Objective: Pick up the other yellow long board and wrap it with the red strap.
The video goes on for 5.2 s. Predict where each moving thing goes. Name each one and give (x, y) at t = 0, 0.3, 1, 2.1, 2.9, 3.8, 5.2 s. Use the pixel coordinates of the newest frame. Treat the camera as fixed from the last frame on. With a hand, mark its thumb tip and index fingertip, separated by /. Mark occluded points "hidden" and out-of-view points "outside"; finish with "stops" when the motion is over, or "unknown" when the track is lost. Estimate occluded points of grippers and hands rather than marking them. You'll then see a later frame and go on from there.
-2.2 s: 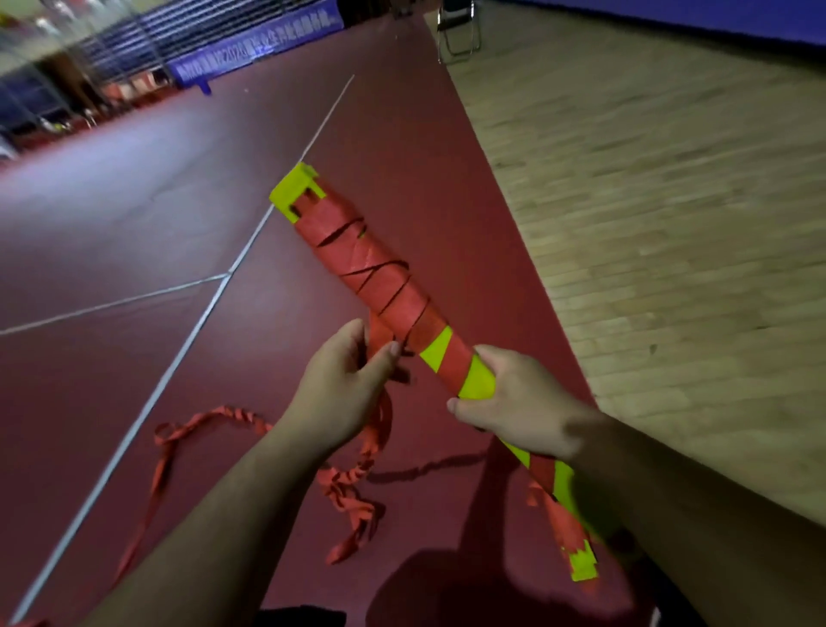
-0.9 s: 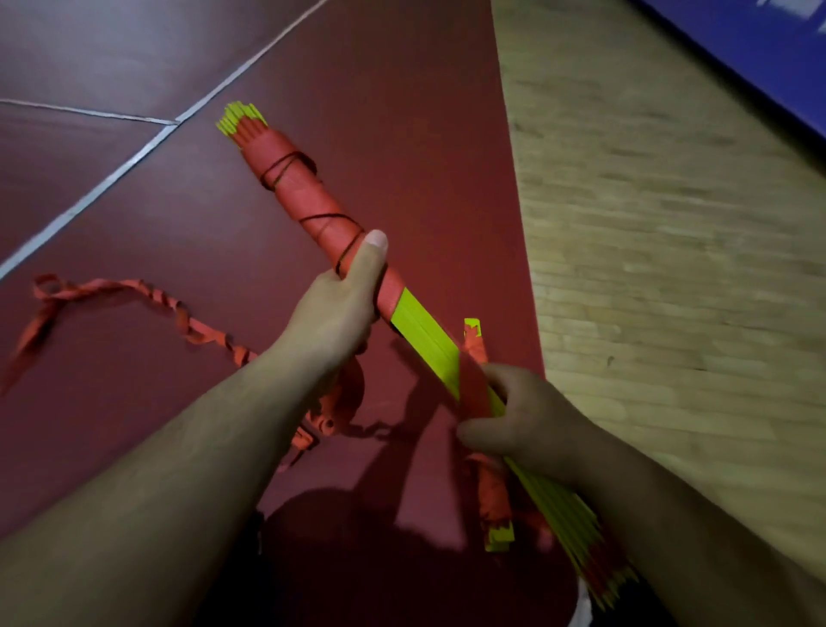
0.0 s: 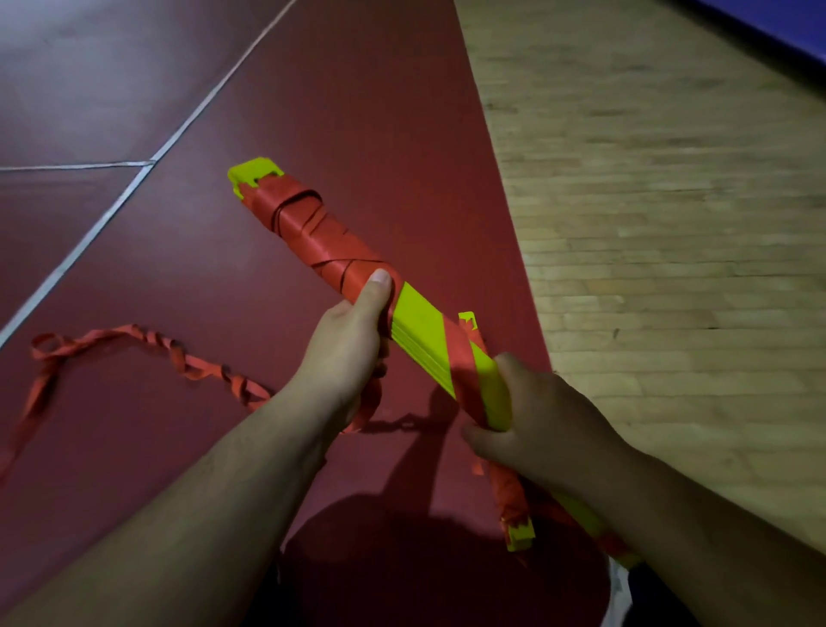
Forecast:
bundle of long yellow boards: (423, 334) (425, 335) (410, 314) (403, 332) (387, 339) (395, 322) (393, 336)
long red strap: (374, 317) (364, 312) (370, 325) (354, 337) (346, 334) (352, 337) (354, 360)
left hand: (383, 269)/(384, 317) (371, 254)/(381, 325) (412, 332)/(395, 341) (355, 281)/(374, 357) (355, 279)/(369, 341) (364, 297)/(376, 338) (390, 311)/(381, 346)
right hand: (457, 426)/(490, 386) (474, 468)/(457, 434) (460, 406)/(464, 373) (458, 420)/(467, 390) (461, 489)/(439, 468) (450, 394)/(473, 356) (450, 415)/(461, 364)

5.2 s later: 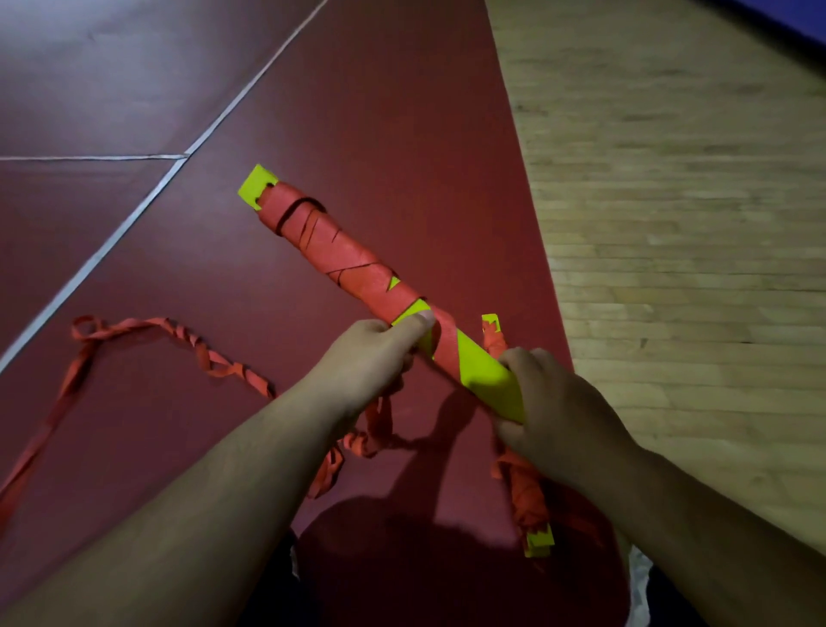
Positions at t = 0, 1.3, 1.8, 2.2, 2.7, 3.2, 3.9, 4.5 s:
bundle of long yellow boards: (432, 334) (438, 327) (427, 317) (431, 330) (438, 266) (424, 302) (401, 300) (415, 312)
long red strap: (394, 356) (389, 347) (389, 339) (384, 339) (401, 330) (399, 325) (374, 333) (390, 342)
left hand: (432, 308)/(420, 343) (432, 313)/(412, 362) (411, 287)/(408, 327) (432, 335)/(415, 347) (409, 352)/(413, 356) (442, 311)/(418, 343) (400, 281)/(387, 322) (414, 289)/(404, 359)
right hand: (485, 416)/(497, 365) (492, 398)/(515, 359) (493, 440)/(480, 399) (487, 423)/(487, 392) (492, 393)/(493, 361) (492, 405)/(480, 355) (468, 428)/(472, 372) (480, 414)/(493, 395)

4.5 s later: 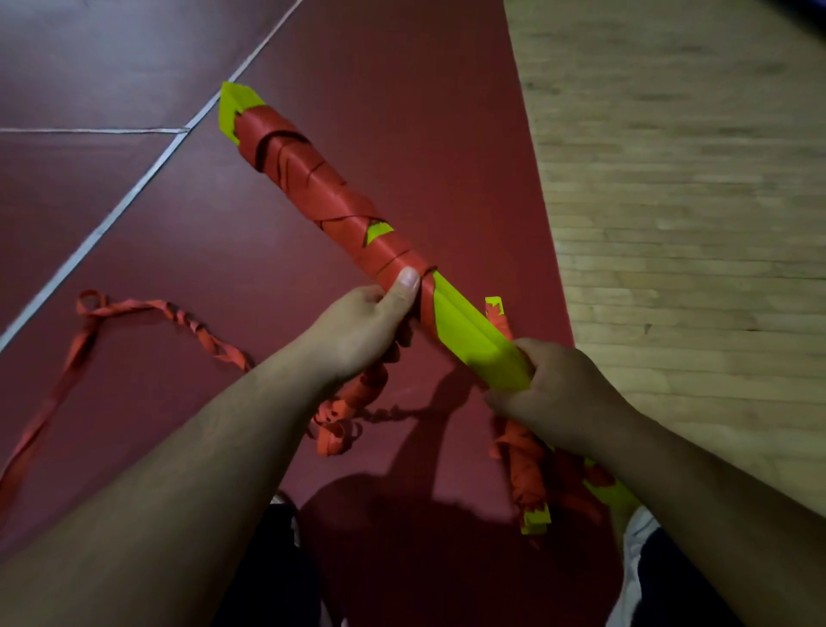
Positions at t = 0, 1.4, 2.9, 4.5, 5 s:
bundle of long yellow boards: (419, 287) (408, 283) (384, 289) (392, 314) (407, 312)
long red strap: (394, 317) (382, 308) (389, 345) (437, 334) (458, 354)
left hand: (420, 263)/(408, 334) (415, 257)/(401, 325) (429, 265)/(422, 321) (397, 255)/(438, 271) (400, 233)/(425, 254)
right hand: (484, 391)/(497, 373) (482, 395)/(495, 375) (479, 384)/(502, 362) (446, 385)/(452, 326) (442, 373)/(441, 381)

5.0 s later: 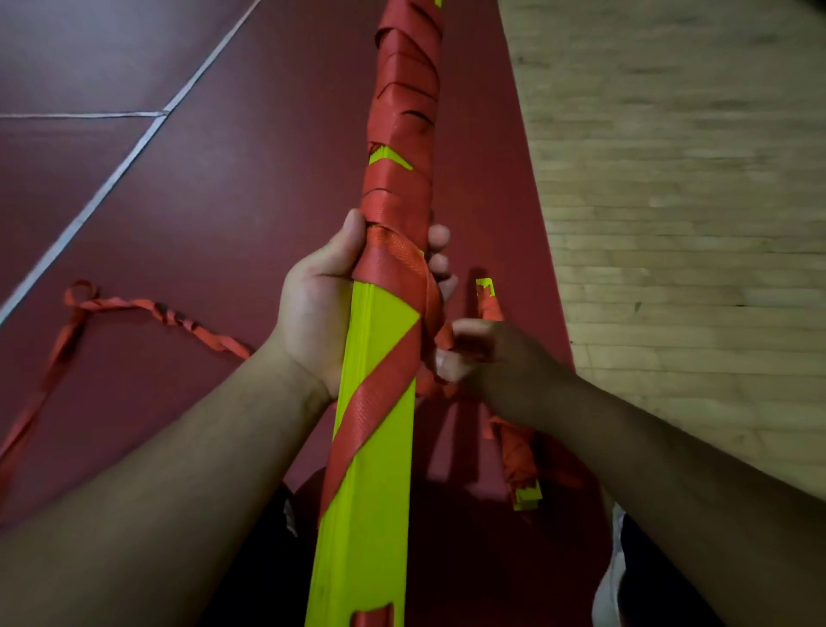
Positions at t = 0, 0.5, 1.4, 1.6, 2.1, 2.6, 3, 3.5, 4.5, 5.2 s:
bundle of long yellow boards: (387, 291) (365, 299) (333, 298) (329, 271) hidden hidden hidden hidden hidden hidden
long red strap: (441, 334) (450, 320) (449, 331) (472, 359) outside hidden hidden hidden outside (541, 249)
left hand: (373, 206)/(406, 232) (371, 234)/(385, 251) (344, 226)/(341, 230) (347, 196)/(339, 199) unknown
right hand: (425, 353)/(424, 361) (448, 350)/(472, 336) (480, 365)/(489, 380) (512, 412)/(508, 409) outside unknown

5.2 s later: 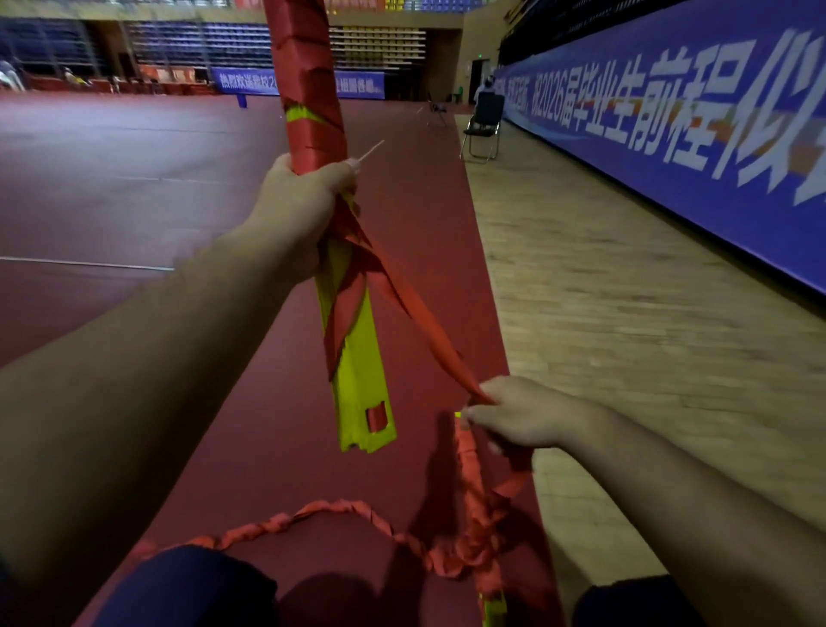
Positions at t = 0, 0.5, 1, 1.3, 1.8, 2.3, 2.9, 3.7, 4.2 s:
bundle of long yellow boards: (329, 213) (342, 239) (344, 248) (336, 261) (343, 283) (355, 323) (368, 374) (356, 391) (364, 392)
long red strap: (458, 372) (460, 359) (462, 349) (479, 347) (459, 390) (458, 430) (389, 422) (391, 418) (389, 435)
left hand: (358, 166)/(338, 169) (373, 202)/(353, 202) (375, 220)/(359, 218) (367, 235)/(353, 230) (375, 251)/(360, 247) (380, 297)/(371, 298) (381, 348)/(380, 354) (372, 365)/(371, 368) (380, 367)/(378, 370)
right hand: (461, 413)/(473, 427) (506, 352)/(487, 355) (469, 355)/(453, 340) (504, 362)/(499, 368) (478, 409)/(472, 415) (485, 450)/(478, 447) (394, 413)/(387, 431) (399, 406)/(396, 434) (390, 431)/(392, 433)

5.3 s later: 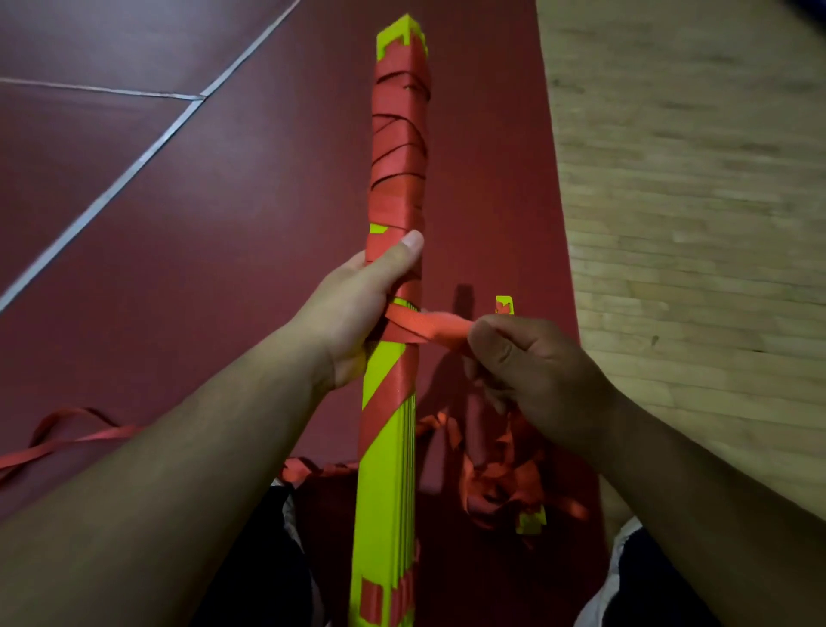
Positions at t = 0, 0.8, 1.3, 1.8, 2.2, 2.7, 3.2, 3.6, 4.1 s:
bundle of long yellow boards: (392, 317) (394, 312) (407, 313) (416, 309) (411, 331) (397, 345) (398, 340) (413, 341) (401, 341)
long red strap: (445, 330) (450, 351) (437, 371) (449, 368) (433, 386) (435, 389) (432, 389) (437, 389) (427, 398)
left hand: (425, 239)/(425, 260) (412, 242)/(405, 256) (387, 221)/(436, 272) (395, 225)/(433, 262) (425, 243)/(433, 273) (420, 272)/(416, 279) (376, 215)/(426, 248) (402, 229)/(431, 268) (342, 230)/(419, 258)
right hand: (469, 318)/(470, 371) (471, 354)/(465, 372) (445, 364)/(454, 388) (459, 359)/(459, 375) (440, 380)/(446, 413) (444, 370)/(455, 407) (442, 373)/(434, 407) (442, 376)/(458, 396) (432, 386)/(421, 407)

